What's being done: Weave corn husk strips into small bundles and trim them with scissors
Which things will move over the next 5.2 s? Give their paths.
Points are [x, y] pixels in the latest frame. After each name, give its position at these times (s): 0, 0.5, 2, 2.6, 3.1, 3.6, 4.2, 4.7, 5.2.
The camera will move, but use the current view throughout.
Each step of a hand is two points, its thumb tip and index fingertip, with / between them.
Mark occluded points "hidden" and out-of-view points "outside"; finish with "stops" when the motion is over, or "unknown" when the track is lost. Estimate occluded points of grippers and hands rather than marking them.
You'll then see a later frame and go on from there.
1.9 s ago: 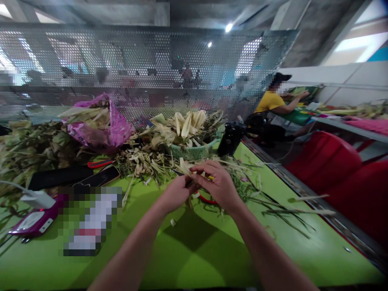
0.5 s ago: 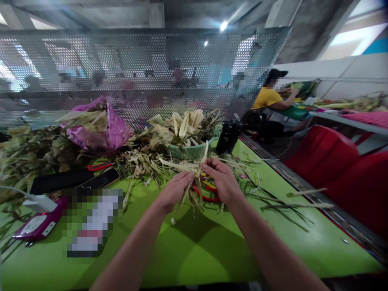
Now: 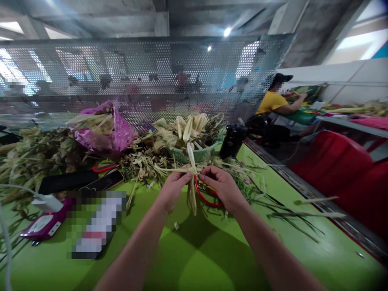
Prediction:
woven corn husk strip bundle: [194, 172] [189, 171] [194, 177] [192, 170] [192, 174] [192, 171] [188, 171] [185, 170] [192, 171]
left hand: [194, 173]/[197, 173] [189, 168]/[188, 174] [206, 186]/[207, 190] [191, 170]/[197, 173] [193, 170]/[196, 174] [192, 172]/[193, 170] [189, 169]/[187, 168] [186, 168]/[185, 167] [193, 171]/[194, 172]
right hand: [199, 175]/[201, 178] [200, 175]/[202, 178] [197, 175]/[197, 179] [204, 169]/[203, 165] [201, 173]/[199, 170] [206, 169]/[208, 166] [193, 181]/[197, 187] [192, 182]/[195, 187] [200, 173]/[199, 173]

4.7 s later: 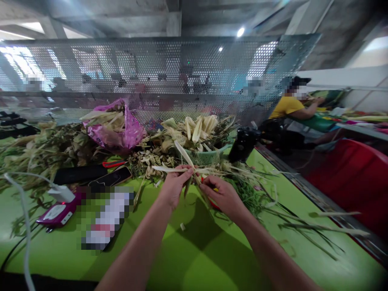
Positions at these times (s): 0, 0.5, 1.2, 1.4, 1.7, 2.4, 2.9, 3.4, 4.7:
woven corn husk strip bundle: [194, 171] [202, 174] [209, 179] [205, 176] [207, 176] [197, 174] [201, 177] [203, 180] [196, 179]
left hand: [196, 170]/[194, 168] [203, 174]/[203, 175] [210, 184]/[207, 187] [208, 180]/[203, 181] [210, 180]/[206, 181] [199, 171]/[198, 175] [205, 176]/[204, 182] [210, 182]/[213, 184] unknown
right hand: [201, 184]/[203, 189] [210, 175]/[208, 175] [214, 174]/[216, 177] [210, 176]/[208, 175] [209, 177]/[207, 176] [202, 182]/[204, 186] [211, 177]/[210, 176] [209, 178]/[207, 173] [194, 198]/[188, 189]

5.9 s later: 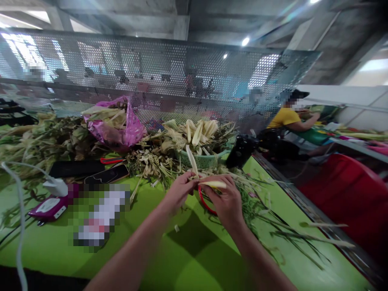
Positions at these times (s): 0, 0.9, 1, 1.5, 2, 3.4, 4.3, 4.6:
woven corn husk strip bundle: [199, 179] [197, 178] [198, 180] [203, 180] [202, 181] [196, 188] [193, 174] [183, 173]
left hand: [202, 180]/[202, 181] [199, 179]/[199, 184] [201, 184]/[201, 187] [207, 189]/[208, 190] [203, 189]/[204, 192] [200, 194]/[196, 197] [196, 176]/[194, 180] [188, 168]/[186, 172]
right hand: [203, 185]/[201, 183] [206, 183]/[205, 180] [204, 184]/[203, 183] [207, 181]/[207, 183] [219, 176]/[214, 175] [205, 189]/[196, 185] [206, 186]/[204, 183] [187, 191]/[186, 190]

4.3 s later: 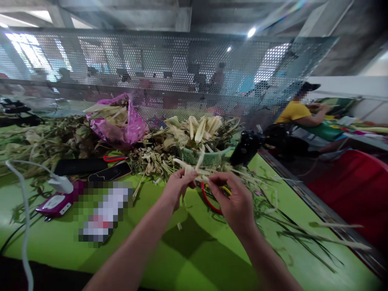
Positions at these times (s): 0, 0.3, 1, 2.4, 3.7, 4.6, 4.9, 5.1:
woven corn husk strip bundle: [196, 171] [186, 171] [187, 170] [207, 178] [201, 173] [199, 172] [196, 171] [195, 170]
left hand: [199, 174]/[197, 178] [191, 166]/[189, 169] [191, 167]/[190, 171] [208, 176]/[207, 185] [200, 172]/[209, 180] [202, 174]/[204, 169] [201, 174]/[202, 170] [199, 170]/[199, 168]
right hand: [209, 184]/[207, 182] [190, 189]/[189, 188] [195, 195]/[199, 202] [215, 174]/[213, 176] [223, 172]/[223, 166] [202, 183]/[209, 191] [202, 184]/[210, 192] [202, 187]/[209, 195]

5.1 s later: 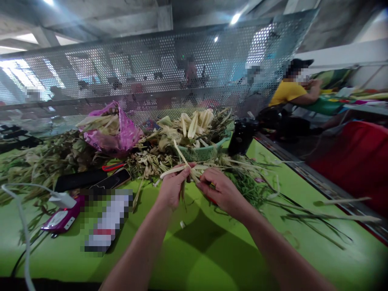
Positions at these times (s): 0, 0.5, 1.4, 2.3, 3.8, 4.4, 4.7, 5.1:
woven corn husk strip bundle: [189, 167] [195, 172] [197, 174] [206, 177] [197, 174] [201, 170] [205, 174] [205, 173]
left hand: [192, 167]/[193, 165] [194, 170]/[199, 169] [198, 172]/[197, 175] [207, 176]/[206, 181] [194, 168]/[192, 173] [206, 175]/[204, 172] [209, 181]/[207, 177] [209, 179]/[209, 176]
right hand: [197, 183]/[206, 190] [204, 174]/[199, 171] [205, 175]/[204, 177] [214, 166]/[214, 168] [199, 178]/[198, 177] [206, 173]/[205, 172] [209, 170]/[208, 172] [210, 169]/[208, 171]

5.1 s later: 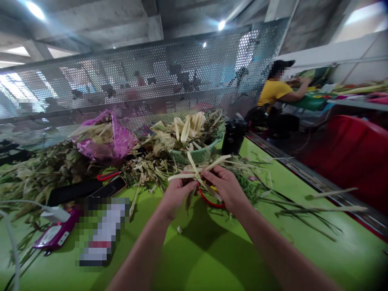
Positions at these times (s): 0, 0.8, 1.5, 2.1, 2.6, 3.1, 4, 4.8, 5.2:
woven corn husk strip bundle: [198, 175] [199, 179] [198, 179] [193, 176] [192, 177] [197, 181] [193, 178] [183, 173] [192, 176]
left hand: [201, 182]/[202, 179] [199, 183]/[199, 188] [201, 181]/[199, 187] [195, 178]/[196, 175] [194, 177]/[195, 179] [201, 183]/[199, 188] [196, 178]/[195, 183] [184, 171]/[186, 179] [195, 186]/[196, 190]
right hand: [202, 171]/[200, 173] [198, 178]/[200, 178] [198, 176]/[197, 174] [199, 173]/[196, 172] [197, 177]/[196, 173] [201, 173]/[200, 175] [200, 172]/[200, 174] [190, 188]/[194, 191] [191, 190]/[186, 185]

